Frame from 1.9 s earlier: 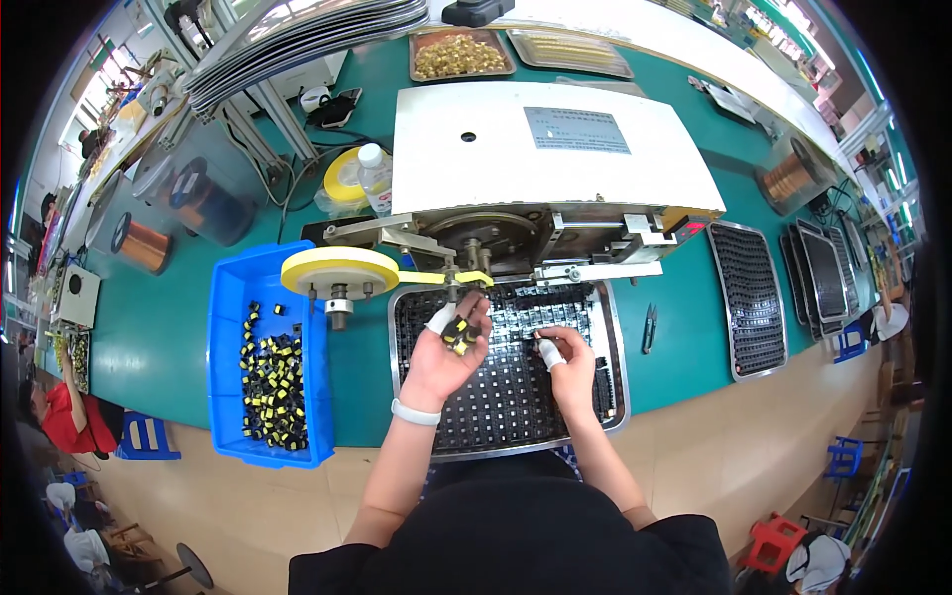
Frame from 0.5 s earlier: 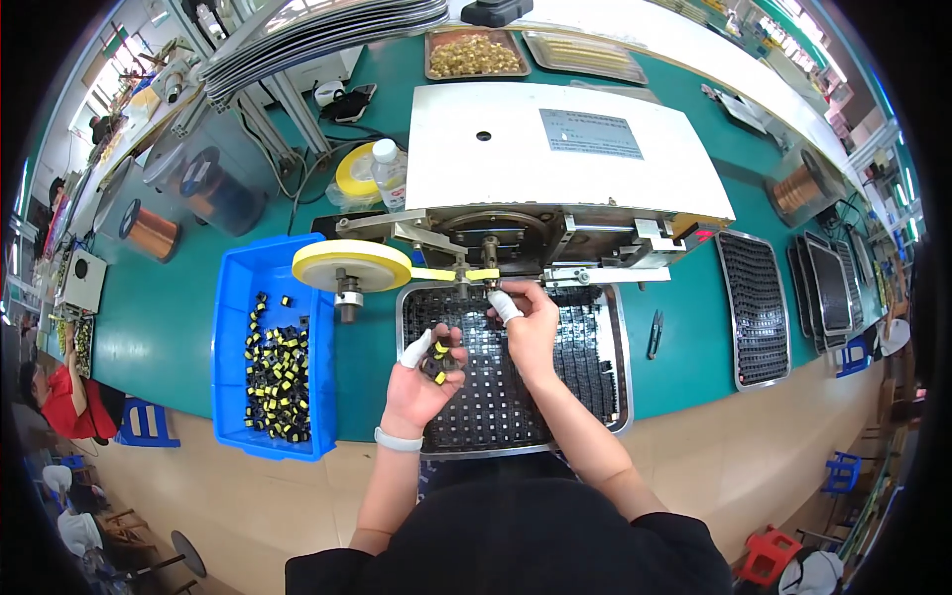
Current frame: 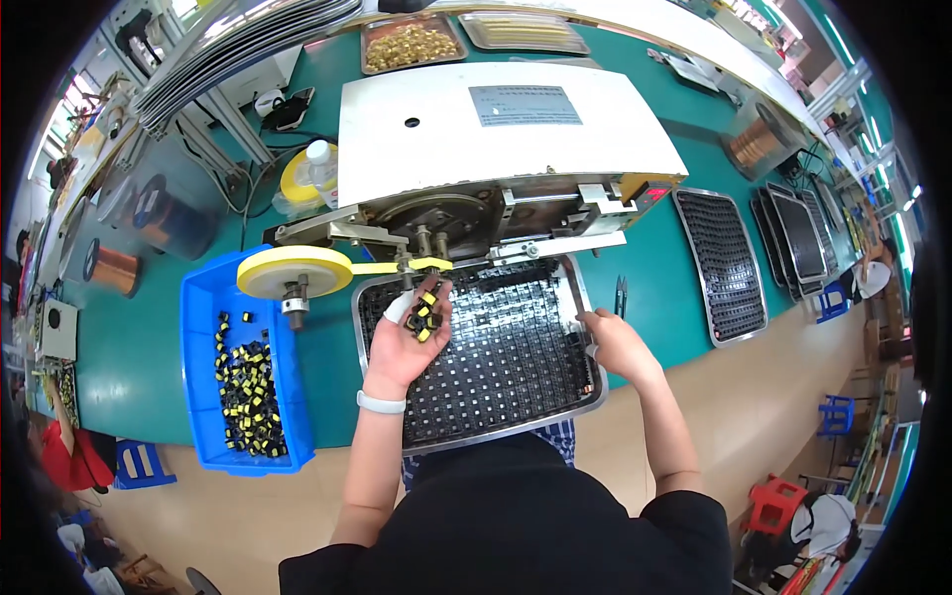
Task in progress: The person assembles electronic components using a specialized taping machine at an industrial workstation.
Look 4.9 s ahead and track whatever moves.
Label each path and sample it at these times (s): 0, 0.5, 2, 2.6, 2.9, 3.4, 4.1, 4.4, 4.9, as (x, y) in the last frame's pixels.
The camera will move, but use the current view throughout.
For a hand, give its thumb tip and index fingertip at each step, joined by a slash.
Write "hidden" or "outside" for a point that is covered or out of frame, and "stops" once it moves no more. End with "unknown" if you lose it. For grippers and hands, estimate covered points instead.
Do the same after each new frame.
handful of yellow-taped black components: (424, 317) (436, 300) (422, 333) (446, 312) (418, 352) (420, 353) (444, 309) (449, 309) (411, 362)
small black coil component: hidden (578, 342) (474, 307) (498, 292) (445, 281) (443, 267) (438, 266) hidden hidden
small black coil component: hidden hidden hidden hidden hidden hidden (502, 309) (495, 294) (444, 277)
left hand: (408, 293)/(432, 279) (423, 277)/(441, 263) (404, 306)/(422, 296) (425, 289)/(449, 288) (394, 321)/(414, 335) (397, 335)/(412, 329) (420, 282)/(446, 275) (432, 287)/(451, 285) (389, 335)/(406, 340)
right hand: (604, 344)/(583, 320) (596, 354)/(579, 334) (483, 318)/(482, 300) (497, 310)/(500, 293) (457, 296)/(453, 279) (454, 293)/(454, 271) (511, 320)/(508, 307) (500, 310)/(500, 296) (453, 290)/(451, 279)

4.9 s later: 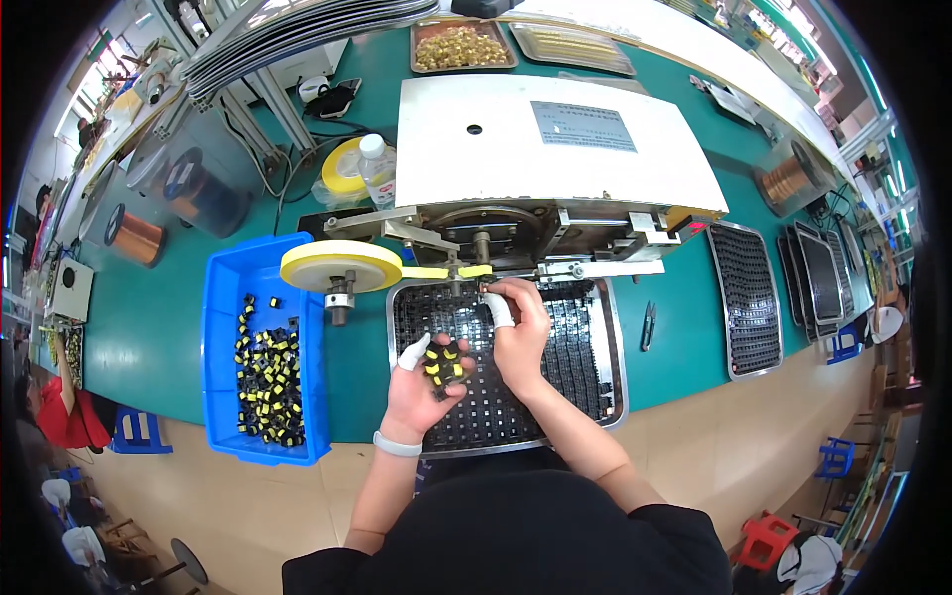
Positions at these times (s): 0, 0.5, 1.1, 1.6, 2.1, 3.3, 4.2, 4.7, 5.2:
handful of yellow-taped black components: (443, 366) (442, 359) (484, 309) (486, 335) (421, 360) hidden hidden hidden hidden
handful of yellow-taped black components: hidden hidden hidden hidden hidden hidden (446, 345) (448, 347) (473, 312)
small black coil component: hidden hidden hidden (525, 301) (485, 285) (481, 277) hidden hidden hidden
small black coil component: hidden hidden hidden hidden hidden (537, 328) (485, 279) (495, 274) (479, 273)
left hand: (424, 337)/(440, 344) (429, 323)/(439, 335) (469, 284)/(489, 281) (475, 311)/(495, 307) (398, 338)/(417, 334) (452, 296)/(471, 292) (430, 344)/(445, 334) (438, 327)/(452, 329) (462, 285)/(482, 285)
right hand: (493, 300)/(493, 289) (558, 313)/(561, 296) (594, 317)/(594, 312) (533, 311)/(536, 303) (489, 294)/(490, 288) (547, 335)/(545, 323) (487, 293)/(490, 283) (606, 350)/(601, 320) (601, 354)/(587, 322)

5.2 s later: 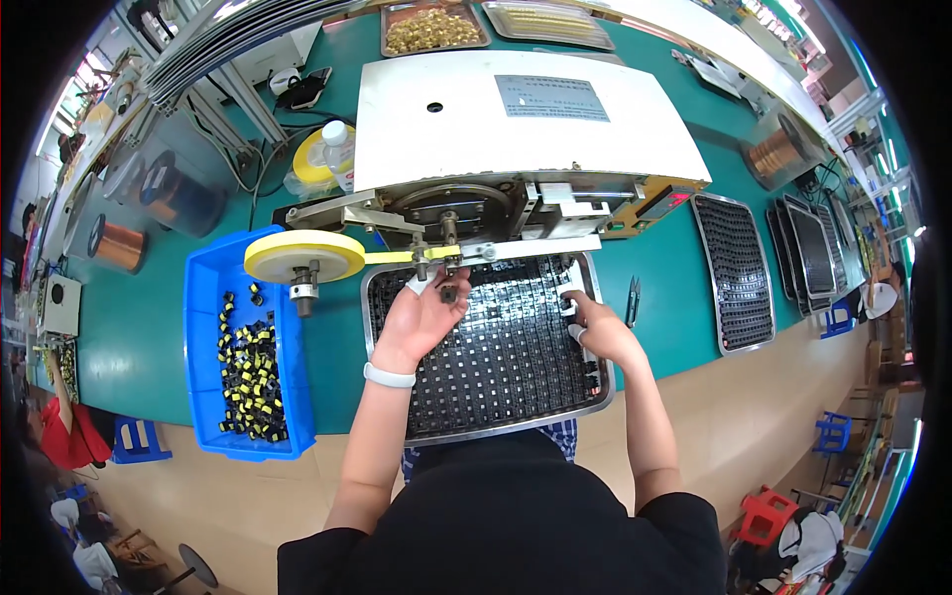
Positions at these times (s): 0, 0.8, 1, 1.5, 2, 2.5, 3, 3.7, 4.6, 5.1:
handful of yellow-taped black components: (448, 295) (430, 336) (419, 342) (424, 335) (452, 296) (449, 310) (420, 340) (444, 303) (420, 334) (421, 326)
few black coil components: (568, 305) (476, 290) (459, 274) (470, 292) (509, 302) (486, 280) (460, 269) (516, 290) (455, 272) hidden
left hand: (434, 267)/(456, 267) (417, 321)/(440, 310) (406, 327)/(427, 314) (406, 319)/(430, 307) (436, 274)/(461, 269) (431, 291)/(452, 294) (403, 312)/(415, 330) (437, 278)/(461, 268) (411, 320)/(434, 311) (410, 303)/(427, 304)
right hand: (585, 331)/(568, 299) (486, 305)/(478, 278) (463, 295)/(454, 269) (471, 300)/(479, 253) (515, 316)/(514, 298) (494, 293)/(494, 276) (465, 275)/(464, 261) (521, 300)/(519, 285) (462, 283)/(460, 271) (508, 288)/(514, 272)

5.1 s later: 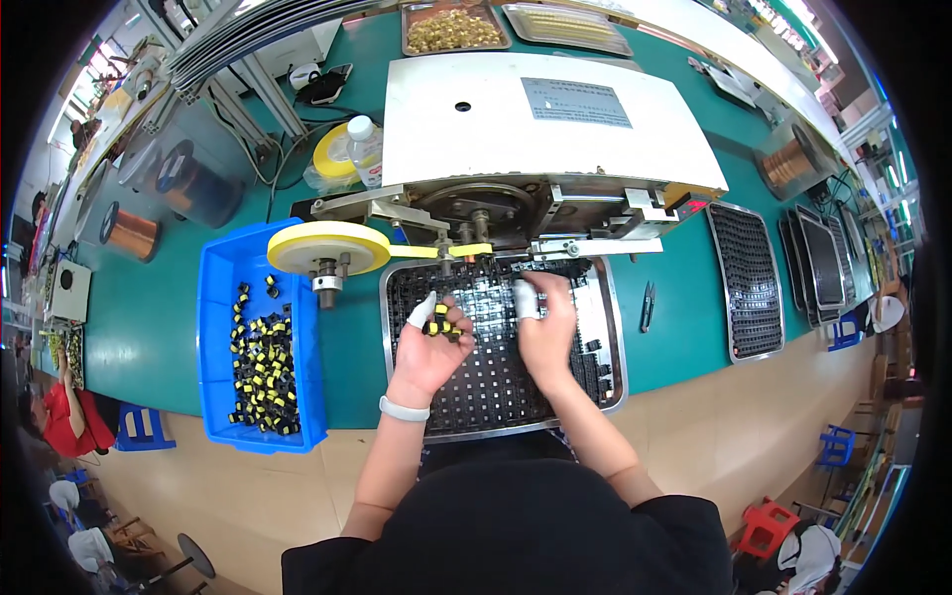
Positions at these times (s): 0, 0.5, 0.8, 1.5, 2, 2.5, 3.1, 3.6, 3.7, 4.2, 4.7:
handful of yellow-taped black components: (442, 323) (461, 298) (470, 287) (440, 335) (439, 322) (477, 286) (449, 330) (447, 333) (444, 333) (468, 296) (456, 330)
few black coil components: hidden hidden (585, 290) (483, 278) (503, 301) (537, 313) (485, 273) (490, 290) (490, 290) (518, 308) (494, 283)
left hand: (431, 299)/(448, 301) (453, 273)/(472, 270) (463, 272)/(484, 266) (430, 317)/(450, 306) (426, 305)/(447, 290) (459, 257)/(488, 250) (431, 307)/(457, 304) (430, 310)/(454, 309) (429, 309)/(453, 309) (450, 270)/(475, 267) (441, 311)/(463, 297)
right hand: (529, 289)/(535, 273) (582, 312)/(582, 297) (590, 311)/(588, 296) (494, 283)/(492, 269) (504, 281)/(487, 279) (543, 297)/(534, 291) (488, 285)/(484, 269) (490, 280)/(487, 277) (494, 284)/(487, 280) (527, 298)/(521, 294) (503, 278)/(499, 277)

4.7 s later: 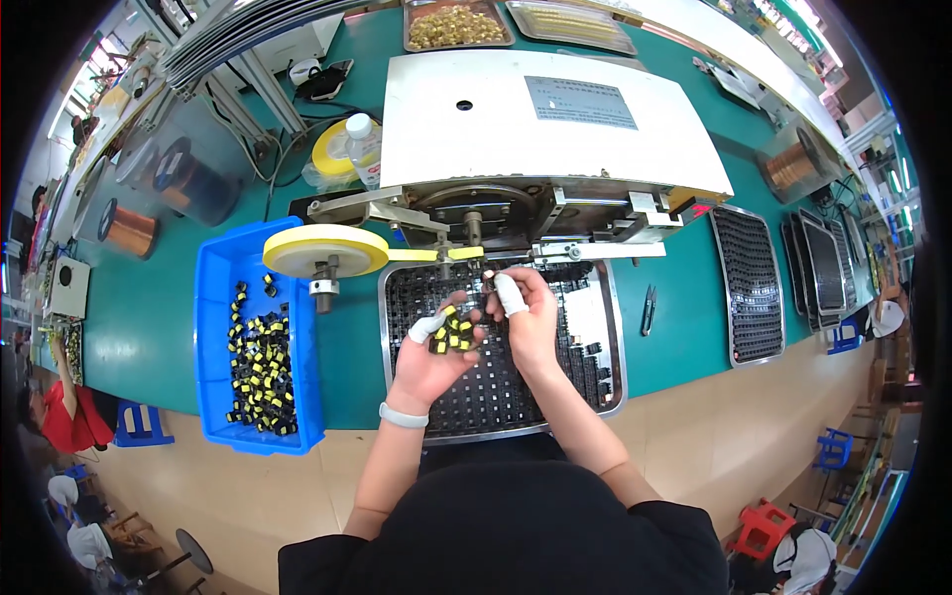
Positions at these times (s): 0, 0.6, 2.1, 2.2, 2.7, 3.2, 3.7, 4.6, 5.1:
handful of yellow-taped black components: (452, 333) (433, 348) (438, 343) (433, 344) (442, 327) (478, 295) (454, 338) (222, 400) hidden
few black coil components: (491, 286) (480, 276) (476, 273) (475, 267) hidden hidden hidden hidden hidden
few black coil components: hidden hidden hidden hidden hidden hidden (511, 282) (476, 303) (502, 305)
left hand: (437, 313)/(460, 300) (414, 314)/(428, 329) (421, 313)/(444, 314) (415, 315)/(439, 316) (429, 298)/(444, 292) (458, 264)/(485, 260) (430, 304)/(454, 312) (191, 401)/(194, 378) (385, 322)/(401, 305)
right hand: (500, 281)/(496, 279) (483, 275)/(486, 266) (478, 287)/(483, 273) (476, 282)/(481, 269) (555, 300)/(566, 286) (564, 300)/(568, 298) (524, 286)/(523, 279) (482, 280)/(477, 270) (512, 292)/(494, 290)

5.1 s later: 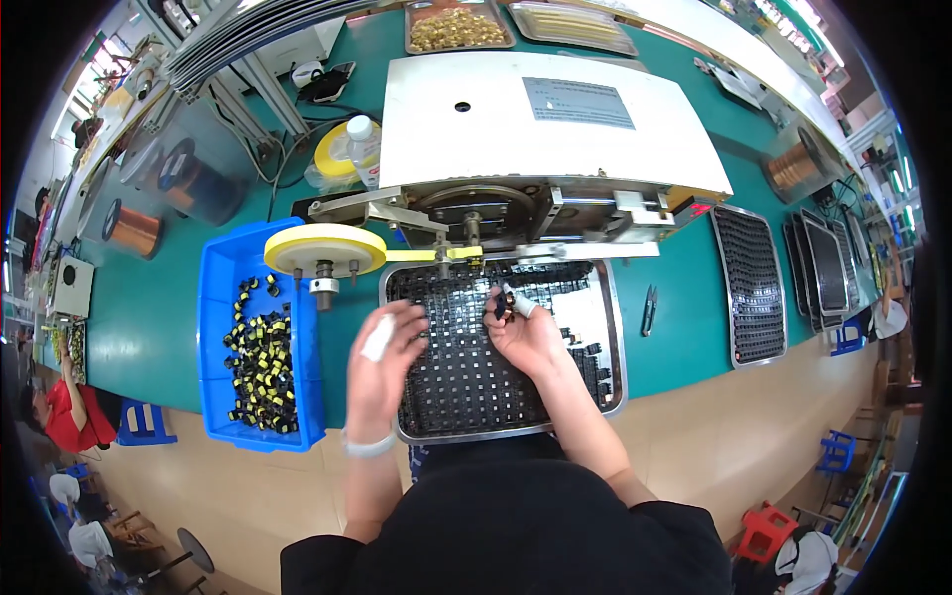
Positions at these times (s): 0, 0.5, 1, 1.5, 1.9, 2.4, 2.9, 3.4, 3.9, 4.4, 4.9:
handful of yellow-taped black components: hidden (471, 300) (408, 327) (410, 330) (460, 317) (458, 318) (426, 341) (430, 340) (472, 289) (453, 326) (430, 336)
few black coil components: (503, 305) (520, 299) (477, 272) (495, 300) (524, 308) (536, 306) (490, 283) (490, 294) (518, 306) (510, 292) (481, 272)
left hand: (385, 320)/(401, 305) (453, 297)/(473, 287) (393, 328)/(410, 313) (394, 330)/(412, 317) (441, 287)/(464, 284) (440, 294)/(463, 299) (405, 322)/(426, 323) (409, 323)/(429, 318) (449, 261)/(478, 258) (440, 306)/(463, 309) (413, 319)/(433, 318)
right hand: (513, 292)/(495, 290) (534, 283)/(517, 283) (485, 281)/(487, 267) (485, 297)/(483, 278) (505, 307)/(508, 295) (504, 306)/(520, 293) (466, 276)/(484, 270) (480, 300)/(481, 276) (510, 317)/(512, 295) (495, 301)/(513, 292) (469, 274)/(492, 273)

